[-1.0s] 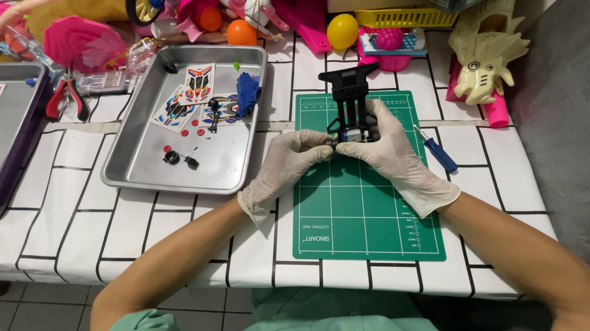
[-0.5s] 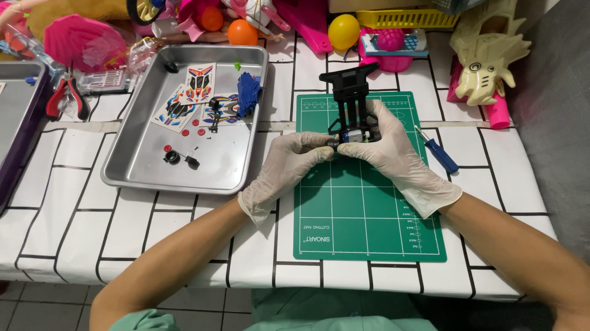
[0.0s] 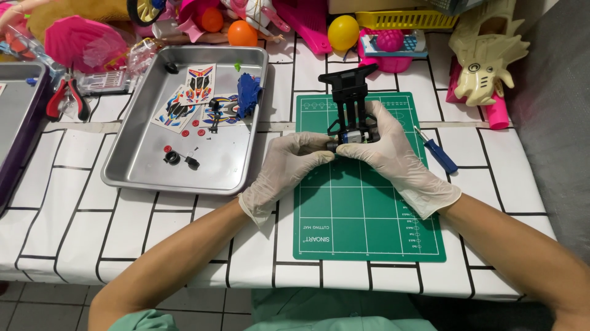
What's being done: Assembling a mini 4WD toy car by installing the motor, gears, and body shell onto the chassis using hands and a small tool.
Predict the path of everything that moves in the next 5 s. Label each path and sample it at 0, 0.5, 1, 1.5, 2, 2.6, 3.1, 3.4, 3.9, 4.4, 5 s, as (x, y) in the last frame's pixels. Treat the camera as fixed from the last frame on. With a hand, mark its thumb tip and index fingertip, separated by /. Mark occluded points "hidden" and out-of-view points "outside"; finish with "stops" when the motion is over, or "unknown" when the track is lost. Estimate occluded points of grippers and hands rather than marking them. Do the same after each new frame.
left hand: (337, 158)/(334, 139) (335, 157)/(334, 143) (337, 153)/(335, 138) (332, 148)/(331, 143) (337, 149)/(332, 131) (331, 151)/(329, 133) (334, 151)/(328, 131) stops

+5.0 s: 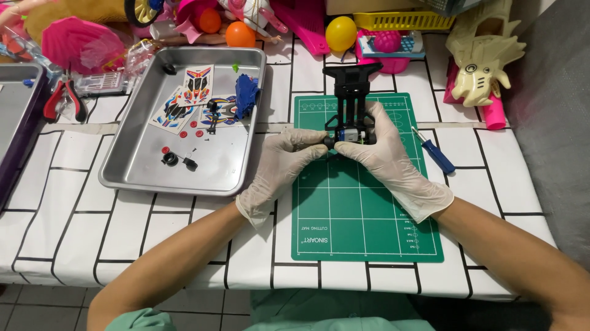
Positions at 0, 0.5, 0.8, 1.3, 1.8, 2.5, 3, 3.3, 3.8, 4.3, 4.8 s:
black mini 4WD chassis with motor: (351, 110) (350, 111) (349, 112) (350, 113) (351, 113) (350, 114) (345, 112) (342, 114) (336, 118) stops
left hand: (329, 150)/(325, 130) (331, 154)/(323, 136) (330, 155)/(324, 137) (331, 157)/(325, 139) (331, 155)/(324, 138) (334, 155)/(327, 138) (326, 138)/(327, 131) (322, 139)/(324, 137) (319, 139)/(321, 142) (316, 141)/(320, 145) (325, 144)/(324, 138)
right hand: (333, 148)/(350, 108) (332, 150)/(348, 109) (331, 151)/(349, 111) (332, 150)/(349, 111) (330, 150)/(349, 111) (330, 151)/(348, 111) (332, 138)/(342, 111) (341, 126)/(339, 112) (331, 129)/(326, 116) (330, 130)/(328, 120) (329, 134)/(327, 125)

